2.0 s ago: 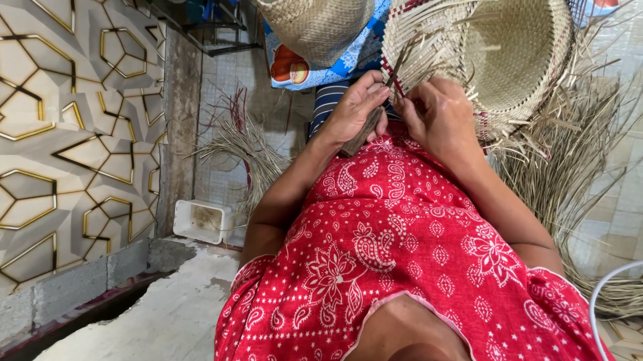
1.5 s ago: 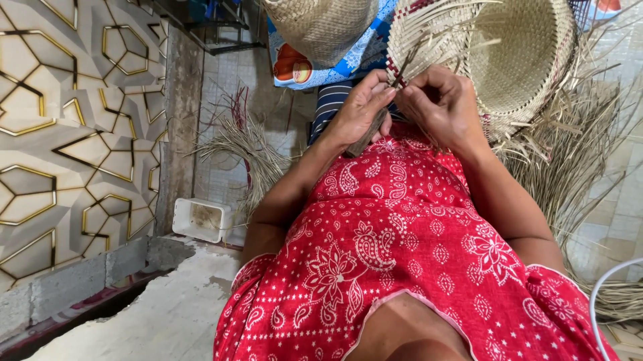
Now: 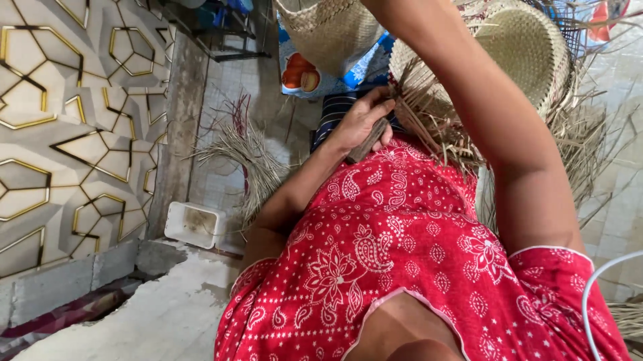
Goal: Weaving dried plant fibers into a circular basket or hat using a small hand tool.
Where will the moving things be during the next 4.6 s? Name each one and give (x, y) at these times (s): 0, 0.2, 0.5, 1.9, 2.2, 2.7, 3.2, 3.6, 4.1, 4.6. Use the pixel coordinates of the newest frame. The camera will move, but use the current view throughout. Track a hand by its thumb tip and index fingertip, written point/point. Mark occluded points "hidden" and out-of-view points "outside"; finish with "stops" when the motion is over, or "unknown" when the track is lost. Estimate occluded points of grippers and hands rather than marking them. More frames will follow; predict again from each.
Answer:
wooden-handled knife: (385, 118) (384, 118) (383, 117) (384, 107) (387, 102) (389, 115) stops
unfinished woven straw hat with red trim: (497, 65) (496, 64) (509, 72) (494, 67) (493, 59) (489, 69) (488, 72) stops
left hand: (391, 103)/(397, 93) (391, 104)/(396, 94) (392, 105)/(395, 102) (390, 90)/(404, 79) (394, 88)/(414, 75) (395, 99)/(414, 89) (396, 103)/(410, 96) (396, 105)/(407, 97) (395, 106)/(401, 100) (396, 104)/(399, 87)

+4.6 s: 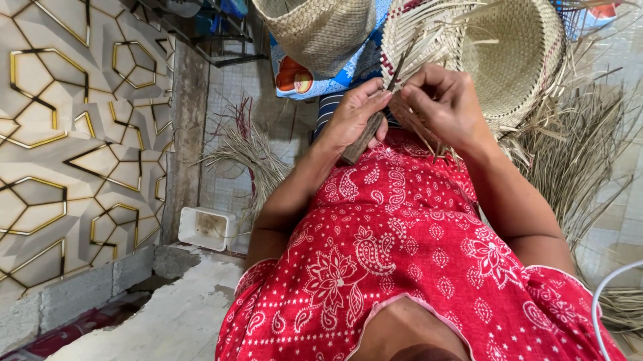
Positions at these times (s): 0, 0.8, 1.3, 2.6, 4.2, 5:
wooden-handled knife: (380, 110) (374, 112) (374, 113) (382, 112) (368, 116) (377, 117)
unfinished woven straw hat with red trim: (478, 58) (456, 81) (510, 64) (480, 59) (451, 94) (475, 67)
left hand: (389, 97)/(393, 79) (384, 94)/(389, 85) (378, 93)/(391, 83) (391, 101)/(390, 97) (373, 92)/(384, 86) (385, 108)/(392, 99)

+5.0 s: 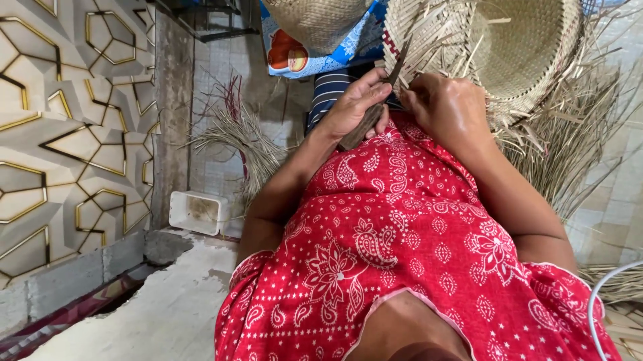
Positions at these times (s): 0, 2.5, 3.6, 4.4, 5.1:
wooden-handled knife: (379, 102) (367, 97) (354, 51) (352, 65) (350, 68)
unfinished woven straw hat with red trim: (485, 48) (479, 53) (474, 29) (479, 16) (478, 31)
left hand: (388, 92)/(395, 82) (382, 87)/(391, 74) (377, 28)/outside (358, 38)/(376, 19) (362, 48)/(371, 28)
right hand: (411, 102)/(413, 95) (532, 14)/(519, 17) (468, 62)/(468, 74) (413, 55)/(408, 75) (404, 54)/(409, 75)

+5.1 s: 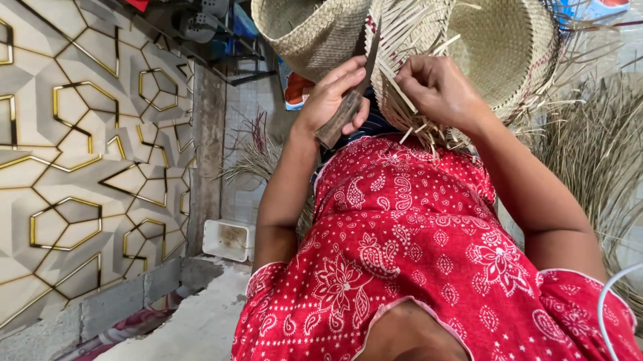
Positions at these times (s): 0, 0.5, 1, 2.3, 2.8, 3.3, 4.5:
wooden-handled knife: (355, 95) (355, 87) (354, 86) (359, 94) (357, 97) (361, 105) (362, 107)
unfinished woven straw hat with red trim: (467, 52) (463, 55) (465, 54) (454, 68) (473, 56) (463, 54) (464, 62)
left hand: (362, 77)/(371, 59) (368, 68)/(372, 65) (368, 67)/(373, 62) (368, 74)/(372, 64) (367, 77)/(374, 73) (368, 87)/(377, 72) (374, 89)/(377, 90)

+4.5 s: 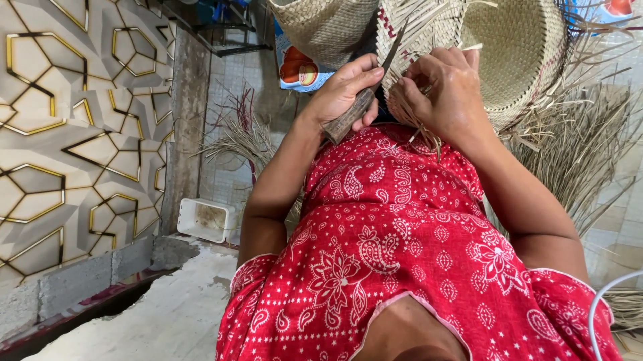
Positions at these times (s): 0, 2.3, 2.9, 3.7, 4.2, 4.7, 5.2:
wooden-handled knife: (369, 92) (363, 94) (374, 101) (374, 101) (375, 103) (373, 107) (371, 112)
unfinished woven straw hat with red trim: (480, 54) (445, 66) (479, 51) (479, 51) (479, 51) (454, 67) (475, 65)
left hand: (384, 74)/(386, 76) (371, 76)/(380, 65) (384, 85)/(387, 83) (386, 86)/(384, 85) (386, 81)/(390, 75) (381, 88)/(385, 78) (378, 95)/(391, 80)

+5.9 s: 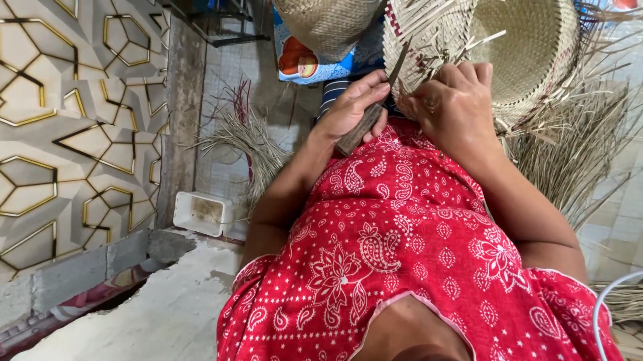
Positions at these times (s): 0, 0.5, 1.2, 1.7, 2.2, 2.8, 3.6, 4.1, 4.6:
right hand: (405, 102)/(417, 95) (407, 99)/(418, 96) (428, 50)/(432, 65) unknown

